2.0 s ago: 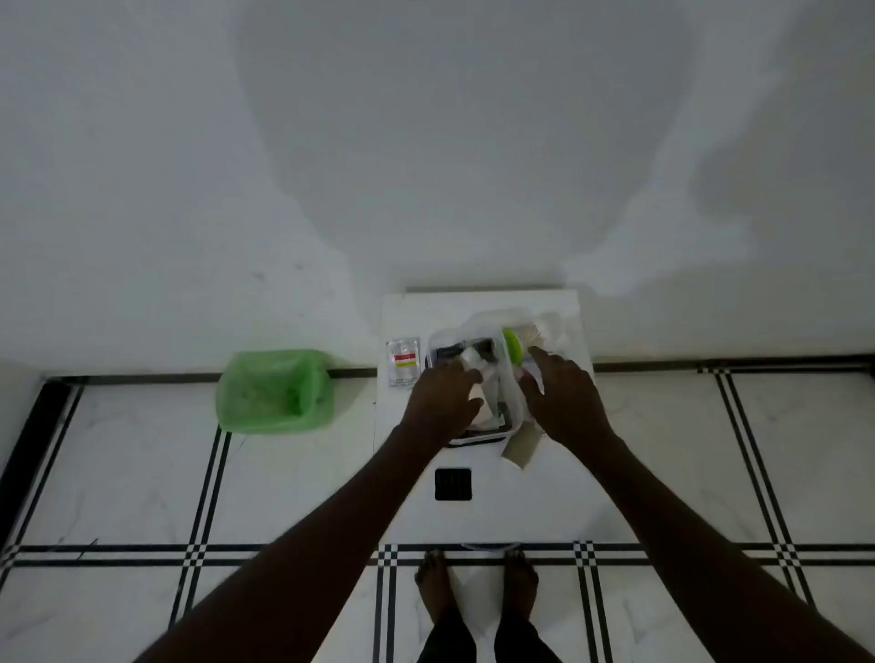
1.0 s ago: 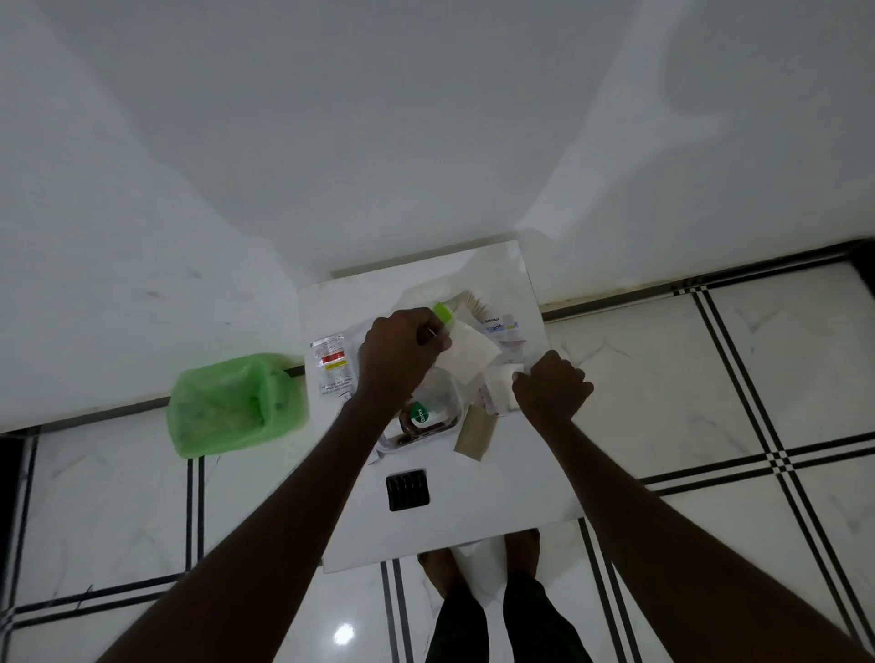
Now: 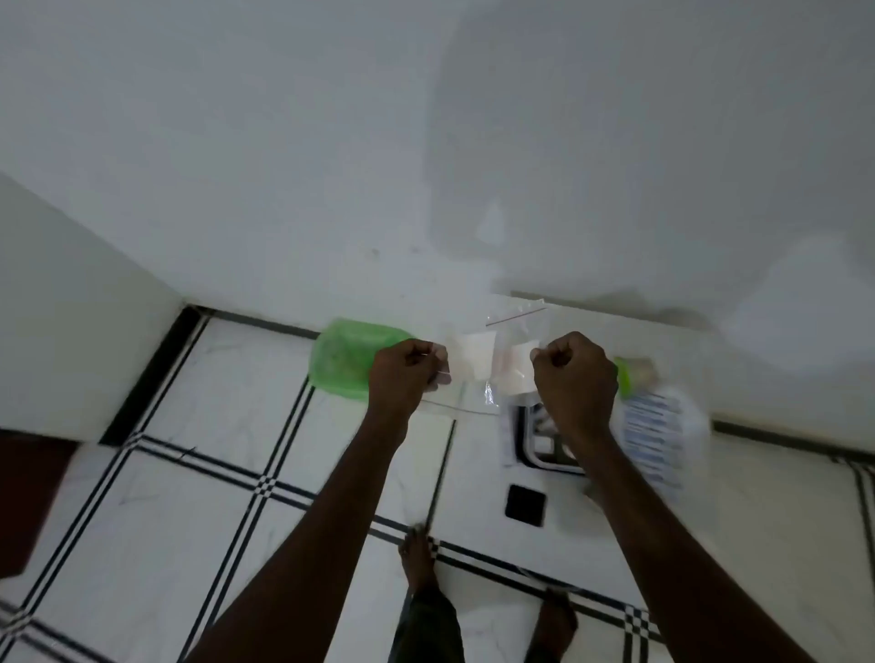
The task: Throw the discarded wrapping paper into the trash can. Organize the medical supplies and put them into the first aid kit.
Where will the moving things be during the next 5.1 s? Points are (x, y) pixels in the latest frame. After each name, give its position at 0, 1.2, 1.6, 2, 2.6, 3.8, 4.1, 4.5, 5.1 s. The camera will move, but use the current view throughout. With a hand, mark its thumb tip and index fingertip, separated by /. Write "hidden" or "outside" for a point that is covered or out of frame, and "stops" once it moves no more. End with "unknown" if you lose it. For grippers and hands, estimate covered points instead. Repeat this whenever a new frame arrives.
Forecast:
clear wrapper with cream paper: (470, 358) hidden hidden (360, 372) stops
clear wrapper with red and white label: (518, 364) (361, 360) (370, 366) (379, 371) stops
beige bandage roll: hidden hidden hidden hidden (609, 486) (552, 421) (551, 418) (554, 418) (573, 415)
black blister pack: (525, 504) (525, 504) (525, 504) (525, 504) (525, 504) (494, 451) (528, 377) (563, 363) (579, 366)
left hand: (438, 359)/(443, 359) (341, 368)/(343, 362) (331, 333)/(342, 335) (415, 319)/(438, 320) (559, 425)/(576, 430) (497, 458)/(496, 446) (528, 389)/(529, 355) (561, 358)/(559, 351) (569, 362)/(569, 361)
right hand: (541, 350)/(545, 357) (362, 364)/(365, 367) (362, 328)/(361, 334) (452, 312)/(445, 319) (606, 500)/(627, 464) (560, 425)/(580, 418) (567, 445)/(569, 413) (569, 436)/(578, 413) (580, 442)/(597, 413)

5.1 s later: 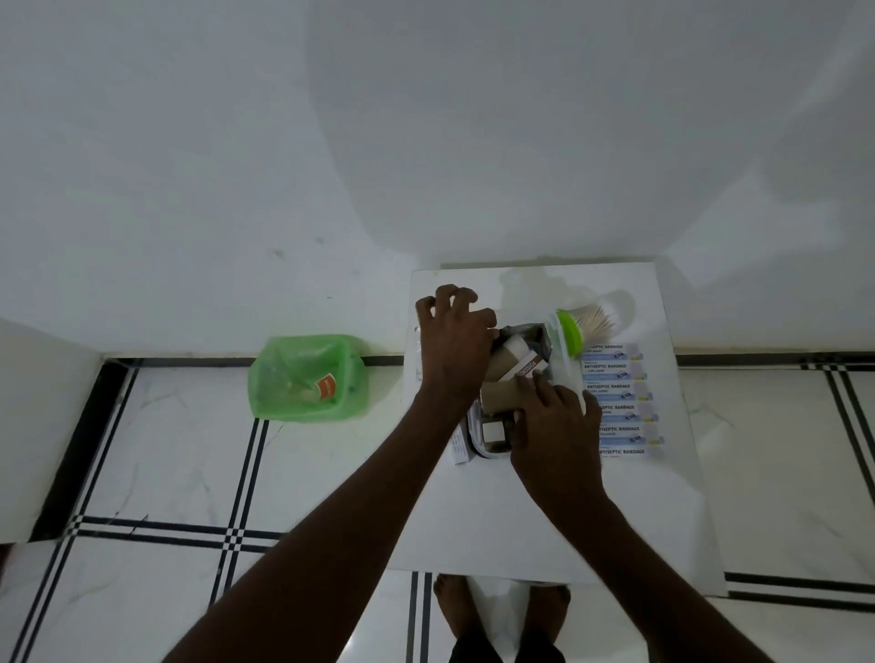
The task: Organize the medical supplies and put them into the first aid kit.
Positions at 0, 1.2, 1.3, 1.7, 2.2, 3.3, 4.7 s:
cotton swab tub with green cap: (584, 328) (481, 360) (474, 364) (480, 365) stops
slim white medicine carton: (461, 440) (461, 440) (461, 440) (433, 421) (497, 375) (530, 374) (525, 357)
silver pill strip with red and yellow stripes: (414, 362) (414, 362) (414, 362) (414, 362) (414, 362) (414, 362) (423, 325)
left hand: (484, 336)/(484, 335) (411, 405)/(398, 383) (426, 418)/(405, 397) (446, 415)/(410, 397) (507, 378)/(484, 349) (466, 397)/(480, 349) (428, 344)/(426, 336)
right hand: (516, 426)/(526, 386) (487, 386)/(474, 334) (484, 386)/(472, 338) (488, 381)/(475, 332) (498, 353)/(499, 329) (536, 396)/(540, 337) (506, 347)/(525, 312)

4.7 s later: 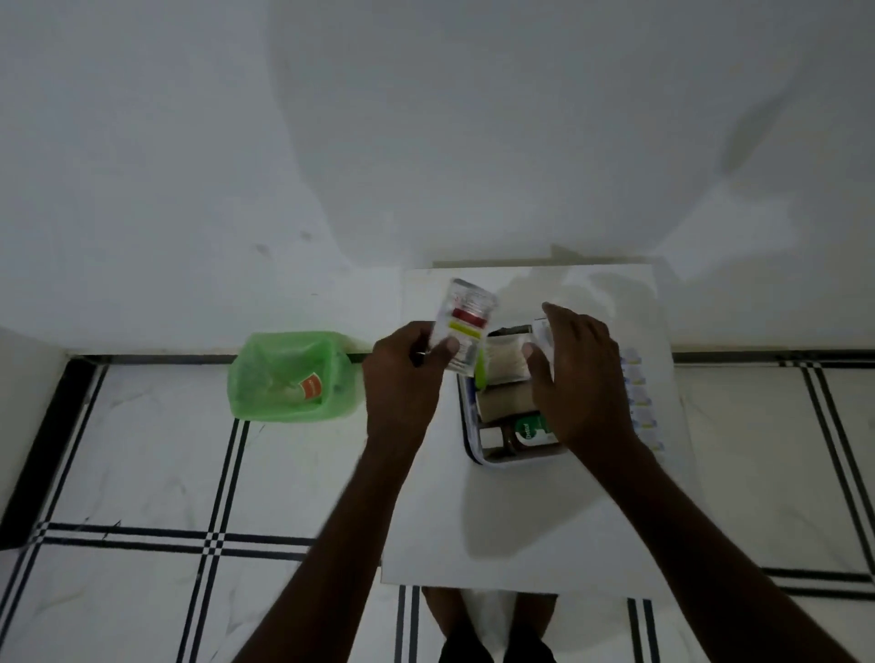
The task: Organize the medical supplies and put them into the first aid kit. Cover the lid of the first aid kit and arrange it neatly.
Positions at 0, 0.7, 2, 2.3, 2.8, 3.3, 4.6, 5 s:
silver pill strip with red and yellow stripes: (463, 325) (621, 455) (621, 455) (621, 455) hidden hidden hidden hidden
sheet of antiseptic bandages: (634, 398) (629, 417) (663, 391) (583, 367) (530, 382) (530, 382) (530, 382) hidden
black lid with first aid label: (511, 398) hidden hidden hidden hidden (516, 391) (543, 376) (527, 376)
clear plastic first aid box: (515, 391) (515, 391) (515, 391) (515, 391) (515, 391) (508, 381) (531, 380) (529, 381)
left hand: (451, 341)/(449, 333) (473, 381)/(466, 341) (574, 363)/(571, 339) (532, 338)/(526, 327) (502, 375)/(469, 343) (458, 370)/(463, 357) (479, 361)/(472, 352) (483, 370)/(476, 354)
right hand: (532, 345)/(552, 309) (591, 418)/(658, 379) (655, 368)/(662, 349) (596, 346)/(599, 330) (605, 345)/(601, 342) (567, 404)/(571, 403) (584, 363)/(607, 341) (570, 375)/(580, 362)

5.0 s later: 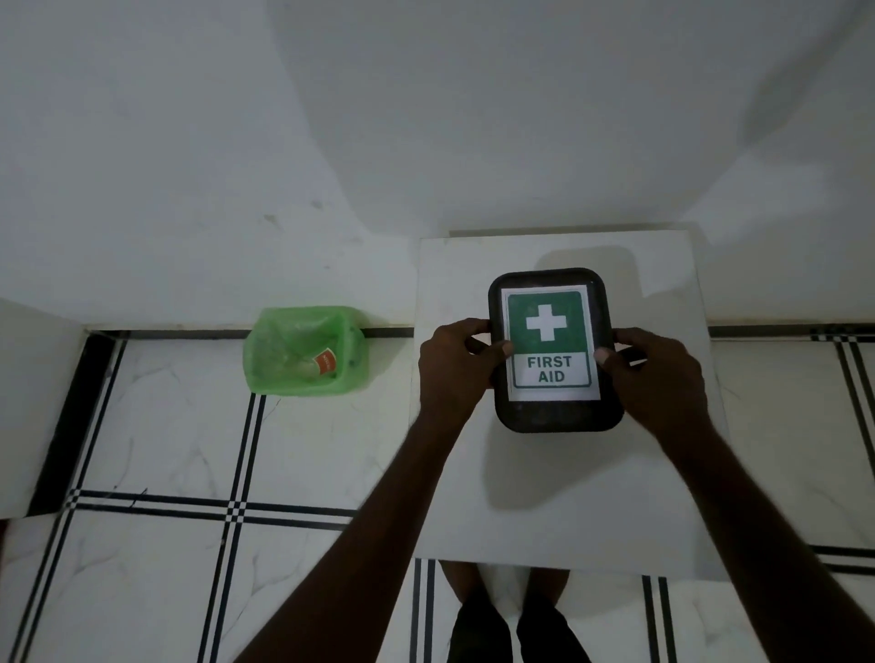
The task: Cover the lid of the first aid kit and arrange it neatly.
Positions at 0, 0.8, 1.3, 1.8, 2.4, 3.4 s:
black lid with first aid label: (554, 350) (554, 347) (556, 348) (555, 350) (551, 349) (572, 303)
clear plastic first aid box: (552, 355) (554, 353) (556, 352) (555, 354) (551, 353) (572, 308)
left hand: (506, 343)/(498, 326) (521, 405)/(504, 399) (494, 289)/(497, 310) (511, 277)/(504, 292) (513, 263)/(509, 278) (540, 311)/(531, 298)
right hand: (599, 348)/(608, 335) (605, 405)/(604, 407) (617, 286)/(610, 312) (584, 263)/(595, 291) (589, 265)/(586, 286) (604, 309)/(597, 308)

